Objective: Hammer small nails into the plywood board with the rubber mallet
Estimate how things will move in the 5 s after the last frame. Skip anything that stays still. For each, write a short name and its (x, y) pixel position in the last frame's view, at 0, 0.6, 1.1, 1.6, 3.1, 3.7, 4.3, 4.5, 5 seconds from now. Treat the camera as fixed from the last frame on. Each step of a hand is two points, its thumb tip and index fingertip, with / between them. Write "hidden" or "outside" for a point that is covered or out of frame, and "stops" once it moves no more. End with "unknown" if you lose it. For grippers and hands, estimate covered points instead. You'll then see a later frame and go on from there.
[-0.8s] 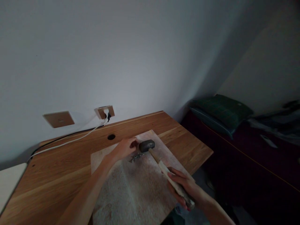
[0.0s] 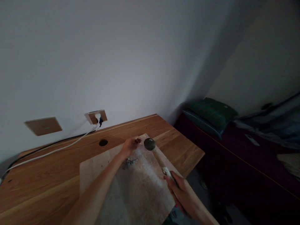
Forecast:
rubber mallet with wooden handle: (160, 162) (161, 166) (161, 164) (159, 151) (161, 155) (163, 158) (162, 159) (162, 158) (159, 156)
left hand: (140, 144)/(142, 143) (140, 144)/(144, 144) (140, 145)/(145, 142) (142, 145)/(145, 140) (131, 158)/(129, 160) (135, 146)/(136, 145) (139, 151)/(142, 146) (139, 149)/(143, 146) (136, 145)/(137, 143)
right hand: (164, 175)/(167, 186) (165, 176)/(162, 183) (164, 173)/(166, 180) (160, 162)/(162, 166) (162, 166)/(165, 173) (163, 168)/(167, 176) (163, 168)/(167, 176) (163, 168)/(166, 176) (160, 165)/(164, 172)

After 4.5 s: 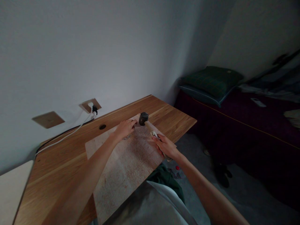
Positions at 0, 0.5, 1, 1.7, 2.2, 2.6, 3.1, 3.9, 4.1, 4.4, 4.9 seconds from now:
rubber mallet with wooden handle: (150, 129) (147, 128) (149, 127) (150, 128) (150, 128) (146, 126) (146, 125) (147, 123) (145, 123) (147, 124) (150, 126)
left hand: (132, 127)/(136, 124) (130, 124)/(131, 123) (134, 126)/(134, 124) (134, 122)/(135, 121) (135, 123)/(136, 122) (135, 124)/(135, 117) (135, 124)/(135, 117) (136, 123)/(134, 118) (136, 123)/(135, 118) (136, 123)/(134, 118) (129, 129)/(133, 126)
right hand: (152, 137)/(155, 143) (148, 135)/(153, 140) (151, 135)/(153, 139) (151, 134)/(154, 139) (150, 133)/(153, 138) (148, 133)/(151, 137) (148, 133)/(150, 137) (149, 130)/(150, 134) (147, 131)/(149, 135) (148, 131)/(150, 135) (151, 133)/(154, 138)

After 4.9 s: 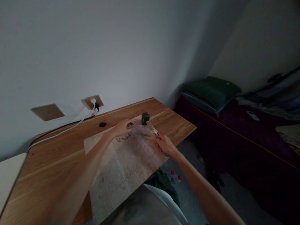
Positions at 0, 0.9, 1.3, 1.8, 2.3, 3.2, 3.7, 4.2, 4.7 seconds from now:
left hand: (130, 130)/(134, 126) (132, 125)/(132, 124) (131, 126)/(131, 125) (132, 127)/(132, 126) (131, 127)/(132, 122) (126, 130)/(130, 128) (126, 141)/(129, 142) (127, 128)/(129, 126) (127, 127)/(126, 128)

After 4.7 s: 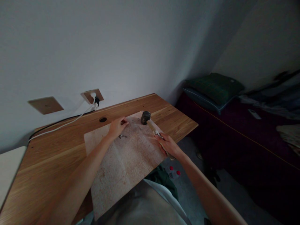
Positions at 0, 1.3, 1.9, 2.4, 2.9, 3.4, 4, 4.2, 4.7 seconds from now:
rubber mallet with wooden handle: (154, 129) (141, 127) (138, 128) (138, 128) (138, 129) (156, 128) (154, 130) (155, 130) (147, 130)
left hand: (128, 123)/(127, 124) (128, 125)/(128, 118) (128, 125)/(126, 116) (128, 125)/(127, 116) (127, 125)/(127, 117) (140, 131)/(143, 131) (122, 124)/(122, 123) (123, 125)/(123, 124) (122, 127)/(122, 127)
right hand: (154, 136)/(157, 141) (143, 135)/(147, 140) (140, 136)/(144, 141) (139, 135)/(142, 140) (139, 137)/(143, 142) (157, 136)/(159, 141) (155, 136)/(157, 142) (155, 136)/(157, 141) (148, 138)/(153, 143)

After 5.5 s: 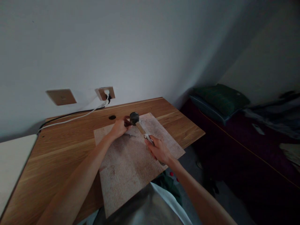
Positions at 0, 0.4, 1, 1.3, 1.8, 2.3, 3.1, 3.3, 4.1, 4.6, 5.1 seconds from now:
rubber mallet with wooden handle: (143, 133) (144, 133) (153, 136) (154, 135) (154, 136) (153, 135) (138, 134) (137, 135) (149, 134) stops
left hand: (130, 127)/(131, 119) (130, 127)/(131, 119) (124, 138)/(128, 136) (124, 128)/(125, 127) (125, 128)/(126, 128) (127, 127)/(126, 127) (125, 129)/(125, 120) (126, 128)/(125, 121) (128, 138)/(130, 136) (120, 126)/(123, 124) (122, 128)/(121, 129)
right hand: (145, 140)/(147, 145) (145, 141)/(148, 146) (155, 144)/(156, 150) (155, 143)/(157, 150) (155, 143)/(158, 150) (155, 143)/(157, 149) (141, 143)/(142, 147) (140, 144)/(141, 148) (151, 142)/(151, 148) stops

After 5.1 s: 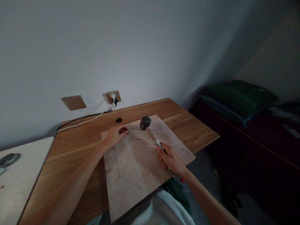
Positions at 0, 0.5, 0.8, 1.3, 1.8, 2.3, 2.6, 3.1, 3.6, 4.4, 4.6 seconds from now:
rubber mallet with wooden handle: (154, 137) (153, 138) (153, 138) (142, 139) (140, 139) (151, 139) (155, 139) (155, 138) (154, 139) (133, 139) (134, 140)
left hand: (128, 131)/(127, 131) (127, 132)/(127, 132) (128, 133)/(128, 133) (127, 133)/(128, 129) (126, 133)/(128, 128) (131, 135)/(131, 131) (136, 139)/(137, 141) (121, 134)/(123, 135) (124, 133)/(127, 133) (122, 134)/(123, 131) (122, 134)/(123, 130)
right hand: (156, 146)/(158, 153) (156, 147)/(158, 153) (156, 146)/(158, 154) (145, 148)/(148, 154) (144, 149)/(146, 154) (153, 149)/(155, 154) (157, 147)/(159, 154) (157, 147)/(159, 155) (157, 147)/(160, 155) (137, 149)/(139, 154) (137, 150)/(138, 154)

